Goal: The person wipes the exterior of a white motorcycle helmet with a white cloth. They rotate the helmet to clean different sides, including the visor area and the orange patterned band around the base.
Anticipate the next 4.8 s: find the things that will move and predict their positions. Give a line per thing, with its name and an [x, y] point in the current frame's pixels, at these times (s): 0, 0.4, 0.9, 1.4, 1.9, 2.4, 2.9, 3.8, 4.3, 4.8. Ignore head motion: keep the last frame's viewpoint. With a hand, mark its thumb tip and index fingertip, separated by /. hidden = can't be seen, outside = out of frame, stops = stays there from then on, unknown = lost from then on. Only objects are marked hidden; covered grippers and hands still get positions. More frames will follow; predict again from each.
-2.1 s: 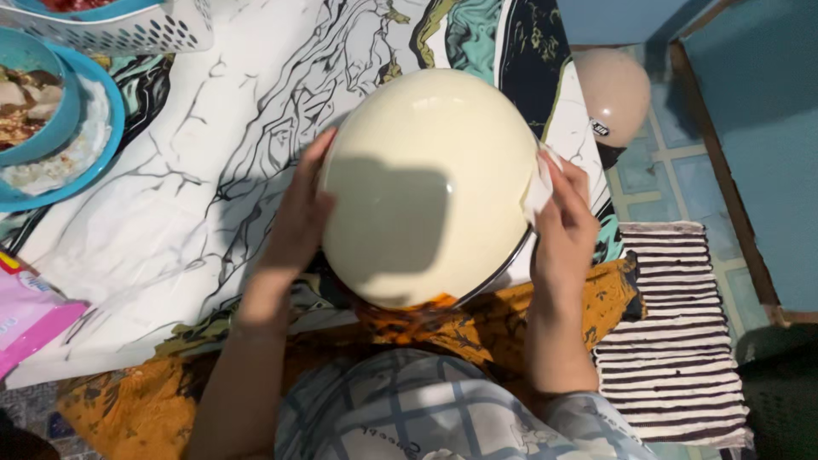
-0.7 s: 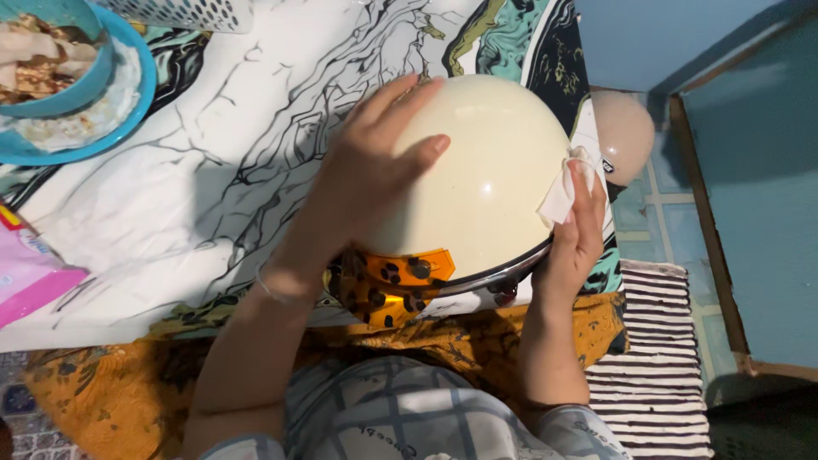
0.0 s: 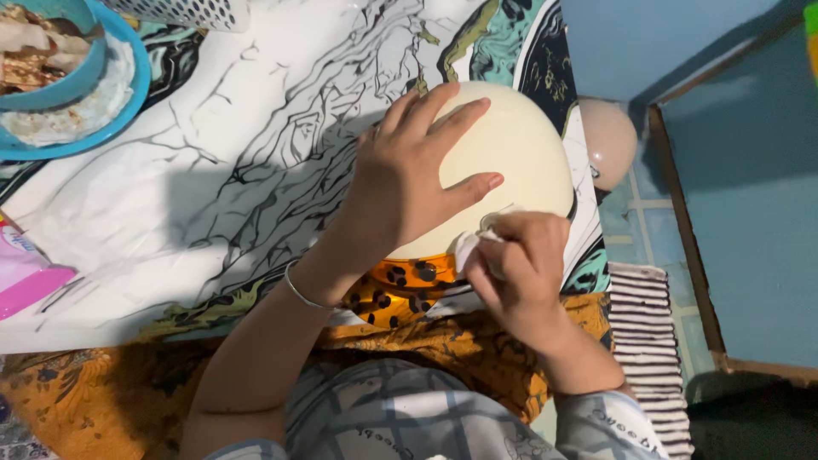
cream helmet with leopard-print visor: [460, 192] [469, 178] [457, 182] [464, 178] [466, 182] [474, 176] [471, 183] [470, 201] [471, 204] [464, 197]
small white cloth: [473, 243] [494, 211] [527, 204] [540, 218] [546, 225] [507, 236] [569, 165] [470, 226] [486, 218] [422, 258]
left hand: [494, 180]/[477, 101] [494, 173]/[474, 95] [494, 177]/[470, 98] [487, 179]/[462, 102] [489, 178]/[471, 99] [486, 176]/[471, 94] [485, 194]/[484, 112] [473, 155]/[493, 124] [476, 154]/[493, 126] [477, 143]/[489, 120]
right hand: [478, 256]/[493, 253] [494, 210]/[520, 224] [525, 207]/[539, 203] [540, 224]/[549, 224] [535, 229]/[553, 236] [522, 240]/[535, 235] [567, 187]/[577, 187] [500, 228]/[508, 211] [512, 221]/[512, 197] [437, 284]/[421, 249]

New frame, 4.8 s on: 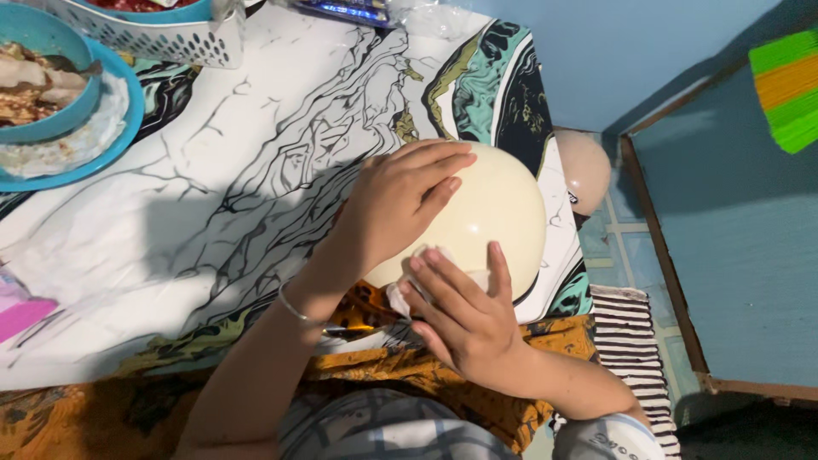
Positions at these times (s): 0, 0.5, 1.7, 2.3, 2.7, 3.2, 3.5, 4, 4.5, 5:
cream helmet with leopard-print visor: [447, 230] [440, 225] [436, 233] [442, 237] [447, 234] [460, 234] [424, 225] [405, 213] stops
small white cloth: [409, 289] [456, 288] [430, 302] [508, 245] [537, 205] [577, 261] [520, 268] [431, 256] [447, 230] [485, 210]
left hand: [458, 180]/[469, 159] [457, 177]/[467, 155] [477, 227]/[476, 177] [445, 202]/[471, 146] [459, 224]/[464, 154] [385, 240]/[369, 160] [417, 221]/[392, 138] [433, 221]/[409, 146] [433, 206]/[417, 150] [419, 213]/[402, 158]
right hand: [425, 314]/[408, 279] [464, 303]/[448, 276] [440, 329]/[442, 318] [506, 270]/[503, 227] [536, 224]/[532, 207] [586, 287]/[579, 251] [503, 290]/[506, 266] [390, 311]/[422, 254] [443, 264]/[426, 224] [485, 228]/[459, 221]

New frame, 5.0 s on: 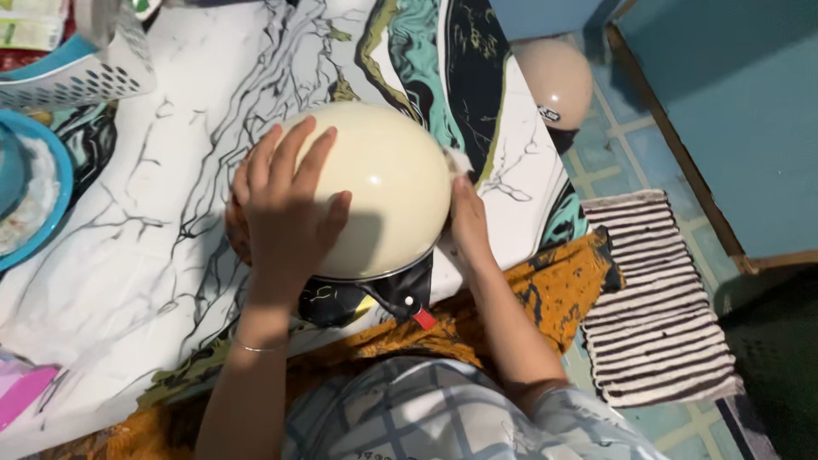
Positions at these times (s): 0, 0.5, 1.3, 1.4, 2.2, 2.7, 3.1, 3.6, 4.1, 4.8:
cream helmet with leopard-print visor: [349, 197] [351, 181] [365, 194] [371, 195] [363, 205] [362, 198] [372, 194] [388, 191] [400, 195] [423, 188]
small white cloth: [458, 162] [470, 153] [444, 243] [432, 267] [495, 188] [493, 203] [507, 185] [479, 222] [474, 211] [445, 195]
left hand: [353, 194]/[326, 139] [339, 294]/[342, 280] [332, 277]/[363, 241] [333, 280]/[369, 247] [323, 283]/[361, 245] [312, 279]/[361, 240] [310, 271]/[360, 229] [430, 288]/[425, 258] [445, 282]/[448, 261] [471, 287]/[461, 265]
right hand: [460, 182]/[436, 180] [472, 168]/[454, 158] [460, 276]/[487, 221] [449, 289]/[436, 242] [493, 211]/[493, 175] [504, 223]/[503, 172] [508, 208]/[514, 169] [487, 241]/[480, 224] [488, 250]/[472, 242] [456, 229]/[446, 216]

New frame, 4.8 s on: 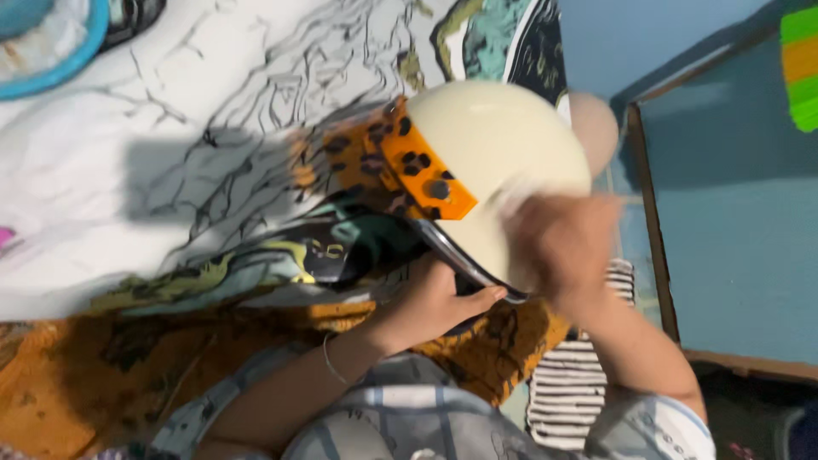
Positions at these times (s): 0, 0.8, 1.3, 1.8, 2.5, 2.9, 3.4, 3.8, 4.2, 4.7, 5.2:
cream helmet with leopard-print visor: [483, 185] [484, 178] [494, 185] [477, 178] [473, 199] [490, 239] [494, 235] [525, 212] [525, 228] [488, 227] [458, 239]
small white cloth: [516, 199] [483, 260] [498, 268] [484, 242] [590, 233] [631, 258] [550, 226] [629, 270] [637, 257] [581, 261] [586, 218]
left hand: [500, 296]/[492, 272] [488, 294]/[495, 260] [492, 308]/[486, 252] [498, 293]/[485, 225] [482, 288]/[491, 254] [405, 269]/[445, 243] [498, 323]/[502, 295] [575, 344]/[541, 327] [575, 362]/[561, 332] [509, 356]/[513, 324] [430, 327]/[446, 287]
right hand: [512, 236]/[513, 220] [497, 293]/[481, 272] [503, 302]/[493, 281] [495, 277]/[481, 256] [576, 282]/[584, 229] [621, 318]/[621, 255] [558, 291]/[535, 249] [608, 322]/[621, 266] [625, 309]/[620, 262] [588, 314]/[591, 255] [589, 282]/[570, 236]

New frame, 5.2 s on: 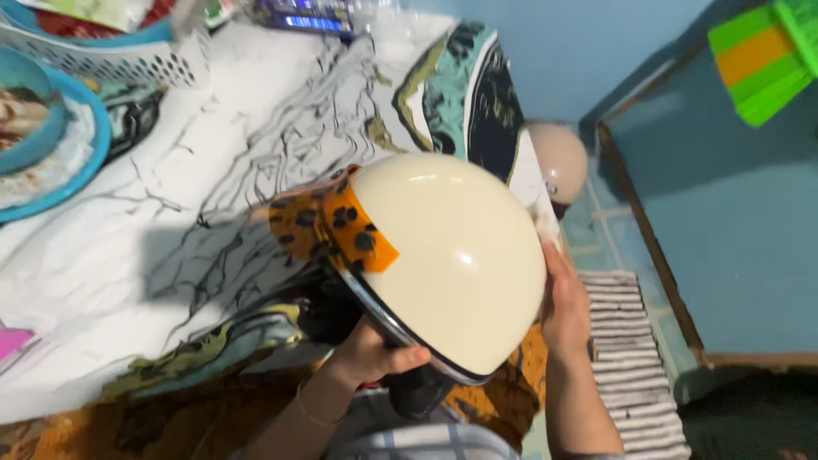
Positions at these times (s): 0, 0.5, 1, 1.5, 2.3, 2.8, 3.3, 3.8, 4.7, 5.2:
cream helmet with leopard-print visor: [432, 266] [434, 299] [422, 281] [430, 297] [454, 280] [464, 285] [454, 235] [432, 239] [437, 216] [453, 198]
small white cloth: [546, 225] [531, 275] [528, 236] [506, 274] [532, 281] [534, 252] [499, 333] [473, 317] [479, 244] [487, 218]
left hand: [419, 352]/[430, 312] [378, 322]/[402, 294] [408, 322]/[432, 278] [416, 337]/[435, 297] [503, 318]/[503, 270] [505, 320]/[513, 279] [465, 290]/[470, 251] [480, 350]/[475, 301] [397, 298]/[396, 259] [430, 259]/[430, 238]
right hand: [561, 283]/[537, 244] [539, 332]/[519, 291] [544, 283]/[525, 249] [527, 342]/[487, 298] [547, 337]/[523, 288] [563, 292]/[532, 259] [514, 366]/[491, 341] [501, 347]/[483, 319] [484, 264]/[492, 264] [496, 216]/[506, 226]

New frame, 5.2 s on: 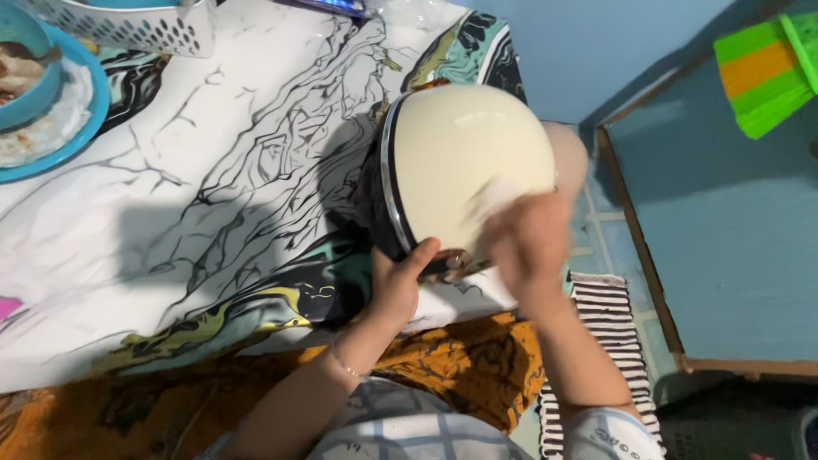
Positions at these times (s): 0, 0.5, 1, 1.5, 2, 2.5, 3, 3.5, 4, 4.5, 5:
cream helmet with leopard-print visor: [460, 179] [450, 124] [439, 114] [426, 143] [427, 177] [434, 192] [448, 196] [460, 191] [463, 194] [465, 194] [453, 190]
small white cloth: [496, 199] [532, 148] [453, 196] [499, 145] [462, 233] [491, 197] [525, 239] [485, 226] [532, 205] [493, 253] [525, 255]
left hand: [434, 240]/[433, 219] [424, 175]/[425, 157] [394, 158]/[427, 159] [367, 205]/[394, 199] [361, 240]/[381, 225] [377, 257]/[388, 245] [403, 271]/[407, 252] [430, 271]/[427, 259] [433, 274]/[433, 263] [437, 275]/[433, 256] [430, 275]/[428, 261]
right hand: [505, 198]/[515, 208] [519, 175]/[526, 172] [467, 211]/[472, 200] [484, 181]/[487, 177] [462, 239]/[472, 240] [475, 221]/[485, 228] [502, 225]/[513, 229] [496, 229]/[503, 229] [512, 219]/[523, 228] [494, 254]/[509, 254] [504, 243]/[518, 239]

